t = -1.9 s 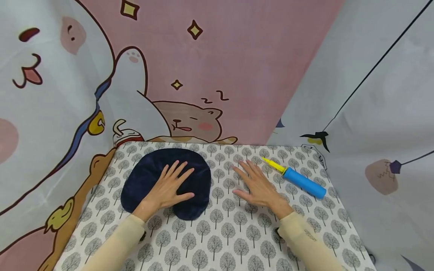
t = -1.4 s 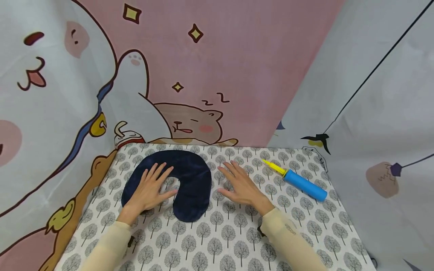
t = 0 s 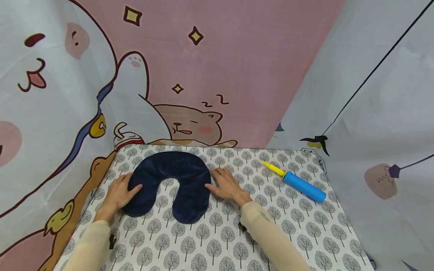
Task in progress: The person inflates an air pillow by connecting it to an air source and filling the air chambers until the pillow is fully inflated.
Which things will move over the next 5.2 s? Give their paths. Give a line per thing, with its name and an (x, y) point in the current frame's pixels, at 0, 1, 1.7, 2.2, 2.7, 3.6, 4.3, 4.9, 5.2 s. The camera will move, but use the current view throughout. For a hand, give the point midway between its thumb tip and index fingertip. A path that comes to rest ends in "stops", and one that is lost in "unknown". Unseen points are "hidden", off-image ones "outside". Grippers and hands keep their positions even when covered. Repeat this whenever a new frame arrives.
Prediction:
navy U-shaped inflatable neck pillow: (172, 166) (172, 166) (171, 166) (173, 166) (182, 167) (188, 169) stops
left hand: (140, 179) (139, 181) (135, 180) (139, 175) (149, 167) (159, 163) (194, 190) (186, 201) (184, 205)
right hand: (212, 177) (212, 181) (212, 182) (214, 185) (216, 198) (217, 207) (229, 184) (222, 175) (220, 177)

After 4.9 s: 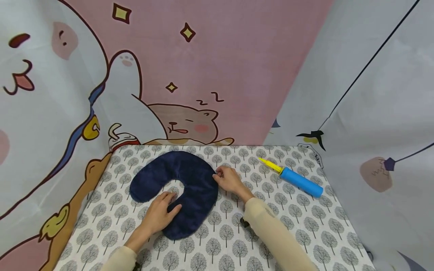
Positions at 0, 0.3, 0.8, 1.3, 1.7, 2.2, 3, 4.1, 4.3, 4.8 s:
navy U-shaped inflatable neck pillow: (186, 169) (186, 169) (187, 171) (190, 178) (190, 182) stops
left hand: (183, 200) (181, 205) (176, 204) (167, 206) (164, 208) (194, 204) (208, 214) stops
right hand: (219, 173) (218, 175) (219, 180) (217, 194) (214, 200) (217, 203) (217, 209) (212, 211) (212, 210) (214, 208)

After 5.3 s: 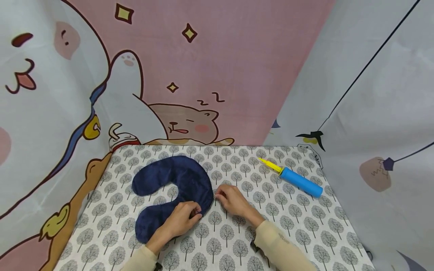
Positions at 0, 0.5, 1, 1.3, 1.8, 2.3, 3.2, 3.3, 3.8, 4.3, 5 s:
navy U-shaped inflatable neck pillow: (192, 182) (193, 183) (192, 179) (191, 177) (191, 178) (193, 179) (199, 184) (199, 184) (199, 195) (199, 197) (201, 198)
left hand: (206, 215) (207, 216) (214, 195) (215, 192) (214, 193) (215, 195) (213, 203) (213, 203) (220, 185) stops
right hand: (220, 197) (221, 190) (219, 189) (219, 189) (219, 189) (221, 186) (226, 179) stops

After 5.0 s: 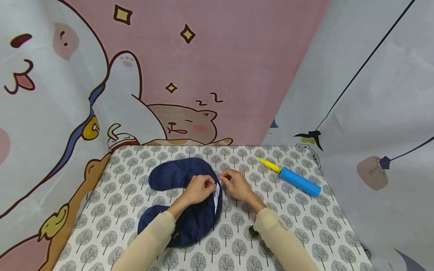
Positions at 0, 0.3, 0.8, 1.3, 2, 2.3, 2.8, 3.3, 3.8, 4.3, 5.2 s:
left hand: (220, 186) (217, 190) (212, 194) (217, 186) (220, 182) (221, 184) (218, 184) (217, 182) (218, 182) (216, 191) (204, 192)

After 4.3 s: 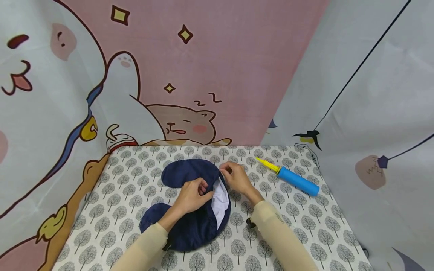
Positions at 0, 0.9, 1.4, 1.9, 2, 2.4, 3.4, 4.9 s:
left hand: (214, 191) (203, 193) (202, 196) (202, 197) (201, 197) (201, 197) (207, 193) (219, 197)
right hand: (225, 170) (231, 177) (224, 195) (218, 200) (218, 200) (218, 201) (219, 198) (219, 196)

